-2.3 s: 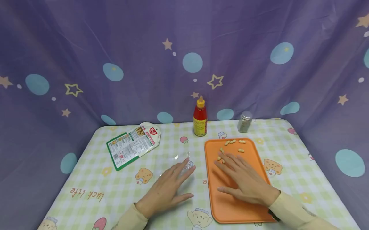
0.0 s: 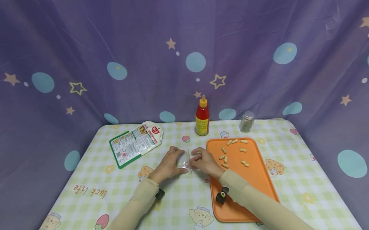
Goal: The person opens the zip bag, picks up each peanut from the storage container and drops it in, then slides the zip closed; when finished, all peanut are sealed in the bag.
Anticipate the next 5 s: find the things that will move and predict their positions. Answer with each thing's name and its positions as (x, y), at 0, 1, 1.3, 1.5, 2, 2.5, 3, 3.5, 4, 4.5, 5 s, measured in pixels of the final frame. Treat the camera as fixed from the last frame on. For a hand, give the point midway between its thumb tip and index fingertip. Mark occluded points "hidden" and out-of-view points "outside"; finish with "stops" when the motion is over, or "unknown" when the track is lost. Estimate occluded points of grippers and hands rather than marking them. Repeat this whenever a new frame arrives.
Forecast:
clear plastic zip bag: (182, 162) (183, 162) (184, 162) (184, 161) (183, 159) (181, 158) (179, 155) (182, 159) (183, 161) stops
left hand: (182, 160) (181, 155) (179, 154) (180, 156) (181, 157) (181, 158) (178, 159) (179, 159) (179, 160) (177, 160) (175, 158)
right hand: (187, 158) (184, 161) (184, 161) (183, 161) (182, 161) (181, 163) (180, 163) (181, 162) (181, 163) (183, 162) (188, 159)

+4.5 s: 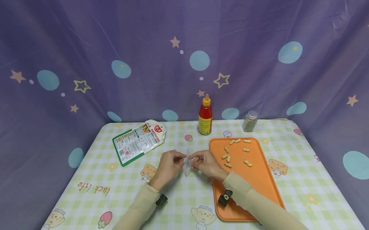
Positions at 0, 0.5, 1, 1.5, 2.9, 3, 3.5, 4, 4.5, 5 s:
left hand: (179, 159) (177, 157) (188, 156) (191, 157) stops
right hand: (186, 161) (191, 158) (191, 156) (191, 157) (189, 155) (188, 156) (190, 153) (206, 152) (235, 155) (241, 162)

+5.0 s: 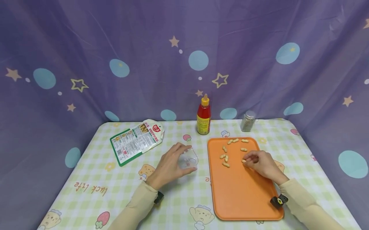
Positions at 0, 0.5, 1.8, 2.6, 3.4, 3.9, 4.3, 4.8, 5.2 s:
peanut in shell: (244, 162) (234, 159) hidden hidden hidden hidden hidden hidden hidden
peanut in shell: (226, 165) (226, 165) (226, 165) (226, 165) (225, 165) (215, 160) (201, 157) (196, 158) hidden
right hand: (239, 161) (230, 159) (197, 155) (220, 162) (220, 164) (210, 162) (196, 159) stops

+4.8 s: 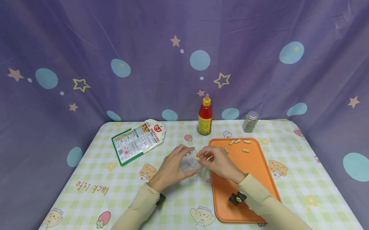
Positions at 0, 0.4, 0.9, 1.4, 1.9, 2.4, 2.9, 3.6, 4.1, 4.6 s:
peanut in shell: hidden hidden hidden hidden (227, 157) (226, 157) (215, 157) (199, 159) hidden hidden
right hand: (193, 159) (196, 158) (211, 160) (222, 159) (224, 158) (222, 158) (209, 158) (194, 160) (195, 160) (204, 158)

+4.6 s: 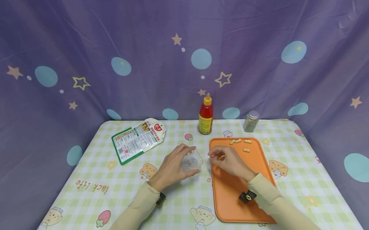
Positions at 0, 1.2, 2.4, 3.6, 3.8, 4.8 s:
peanut in shell: hidden (222, 156) (216, 156) (200, 158) hidden hidden
right hand: (205, 158) (216, 157) (210, 158) (194, 160) (194, 160) (215, 156)

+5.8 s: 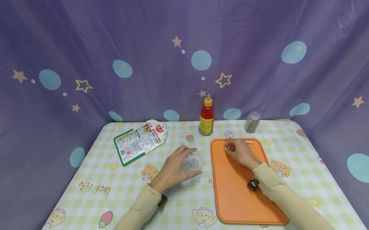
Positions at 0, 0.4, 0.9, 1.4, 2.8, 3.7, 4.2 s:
peanut in shell: (226, 149) (225, 150) (213, 152) (203, 156) hidden hidden hidden
right hand: (222, 149) (220, 150) (208, 153) (198, 158) (219, 158) (243, 148) (242, 148)

